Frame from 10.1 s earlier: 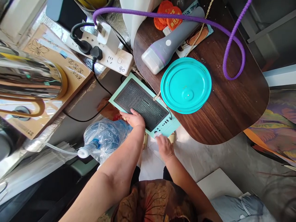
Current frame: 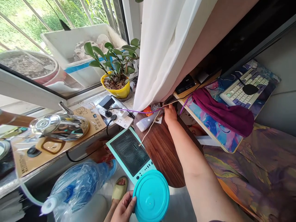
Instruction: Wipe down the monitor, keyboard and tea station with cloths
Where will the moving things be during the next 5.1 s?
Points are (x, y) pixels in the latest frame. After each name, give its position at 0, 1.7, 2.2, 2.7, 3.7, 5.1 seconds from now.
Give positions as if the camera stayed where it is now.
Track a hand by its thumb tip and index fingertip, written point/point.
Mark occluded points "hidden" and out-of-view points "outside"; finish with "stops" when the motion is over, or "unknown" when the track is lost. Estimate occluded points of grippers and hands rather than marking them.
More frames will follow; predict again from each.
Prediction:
white cleaning wipe: hidden outside (171, 194) (130, 179) (110, 179) (128, 119)
round teal plastic lid: (151, 197) (166, 135) (168, 138) stops
white power strip with plugs: (119, 117) (119, 117) (119, 117) (119, 117) (119, 117) (113, 119)
left hand: (136, 196)/(138, 199) (160, 141)/(156, 140) (154, 199)/(155, 192) (110, 180)/(113, 186) (91, 177)/(98, 180) (115, 125)/(124, 123)

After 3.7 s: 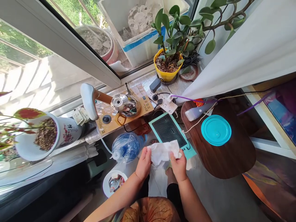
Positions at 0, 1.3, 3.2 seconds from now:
white cleaning wipe: (163, 152) (171, 103) (172, 109)
left hand: (152, 148)/(153, 150) (162, 107)/(170, 106) (164, 110)/(165, 112)
right hand: (168, 154)/(169, 150) (170, 108)/(172, 102) (172, 109)/(171, 108)

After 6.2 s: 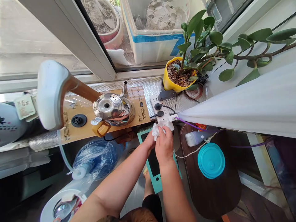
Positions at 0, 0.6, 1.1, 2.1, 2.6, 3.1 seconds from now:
white cleaning wipe: (162, 127) (161, 118) hidden hidden hidden hidden
right hand: (161, 135)/(156, 127) (169, 116)/(164, 116) (165, 117)/(163, 108) (167, 115)/(165, 112) (166, 122)/(163, 109) (165, 122)/(164, 113)

